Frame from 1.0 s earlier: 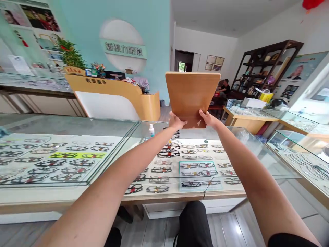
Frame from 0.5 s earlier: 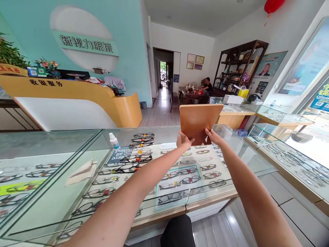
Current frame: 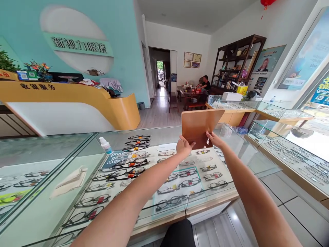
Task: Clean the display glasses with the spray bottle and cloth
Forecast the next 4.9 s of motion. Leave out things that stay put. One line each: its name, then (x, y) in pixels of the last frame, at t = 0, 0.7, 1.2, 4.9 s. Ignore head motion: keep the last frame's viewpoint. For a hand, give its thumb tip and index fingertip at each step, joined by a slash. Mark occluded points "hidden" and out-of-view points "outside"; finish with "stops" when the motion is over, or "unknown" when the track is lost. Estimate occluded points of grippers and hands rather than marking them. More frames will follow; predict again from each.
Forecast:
wooden tabletop mirror: (200, 128) (204, 131) (204, 136) (204, 136)
left hand: (194, 143)/(183, 138) (195, 144)/(183, 137) (157, 165)/(159, 162) unknown
right hand: (204, 131)/(204, 131) (206, 134)/(207, 137) (210, 146)/(210, 148) unknown

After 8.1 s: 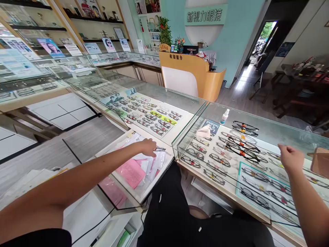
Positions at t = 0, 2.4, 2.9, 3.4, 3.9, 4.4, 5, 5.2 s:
thin dark-framed eyeglasses: (159, 149) (191, 119) stops
left hand: (156, 158)/(153, 154) (192, 124)/(193, 120) (192, 124)/(193, 120) (192, 124)/(193, 119) (187, 127)/(189, 123) (158, 156)/(156, 154) (237, 148)/(238, 141) (250, 139)/(247, 130)

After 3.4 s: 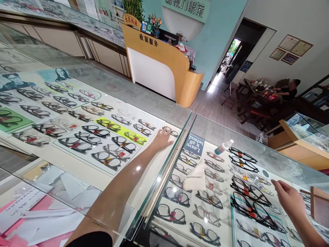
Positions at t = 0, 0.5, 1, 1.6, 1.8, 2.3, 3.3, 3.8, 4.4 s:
black eyeglasses with orange tag: (243, 156) (243, 156) (243, 156) (243, 156) (243, 156) (245, 154) outside (159, 188) (163, 143)
left hand: (172, 141)/(173, 134) (166, 151)/(168, 142) (105, 233)/(100, 232) (277, 242)/(258, 202) (265, 189)/(252, 167) (253, 166)/(237, 155) unknown
right hand: (270, 181)/(274, 191) (269, 177)/(268, 184) (270, 176)/(266, 183) (270, 179)/(267, 184) (271, 178)/(266, 183) (269, 177)/(265, 181) (270, 179)/(265, 180) (270, 179)/(270, 185) (269, 181)/(276, 192)

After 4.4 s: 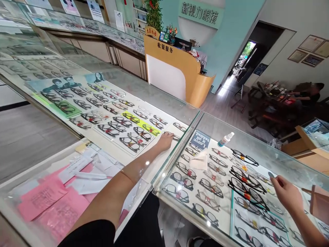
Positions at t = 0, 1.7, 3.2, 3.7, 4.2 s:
black eyeglasses with yellow-orange tag: (244, 158) (244, 158) (248, 156) (224, 242) (133, 193)
left hand: (169, 142)/(174, 139) (148, 167)/(151, 163) (257, 167)/(242, 160) outside (133, 208)/(119, 206)
right hand: (270, 177)/(278, 188) (269, 175)/(270, 182) (271, 173)/(271, 180) (276, 178)/(268, 179) (275, 178)/(273, 180)

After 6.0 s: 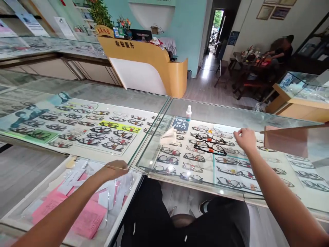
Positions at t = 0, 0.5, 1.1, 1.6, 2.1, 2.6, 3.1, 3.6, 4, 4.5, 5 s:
clear-framed eyeglasses: (210, 131) (210, 131) (210, 130) (204, 130) (117, 186) (115, 182) (141, 141) (142, 141) (141, 140) hidden hidden
left hand: (127, 172)/(120, 173) (177, 192)/(169, 192) (213, 133)/(206, 134) (200, 147)/(203, 132) (108, 211)/(119, 188) (116, 195)/(119, 185) (145, 151)/(146, 147) (146, 149)/(147, 144) (138, 153)/(138, 153) (115, 215)/(114, 209) (200, 161)/(196, 162)

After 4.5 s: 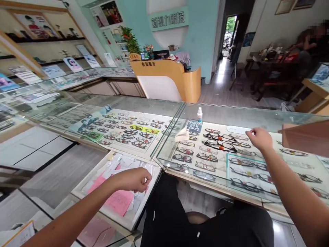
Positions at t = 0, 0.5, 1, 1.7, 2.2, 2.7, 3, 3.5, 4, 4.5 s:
dark eyeglasses with red tag: (220, 138) (220, 138) (223, 136) (163, 176) (146, 165) (155, 148) (155, 146) hidden hidden hidden
left hand: (142, 191)/(141, 187) (209, 154)/(205, 155) (222, 141)/(220, 138) (158, 182)/(154, 185) (145, 173)/(141, 173) (157, 157)/(161, 152) (157, 155)/(164, 147) unknown

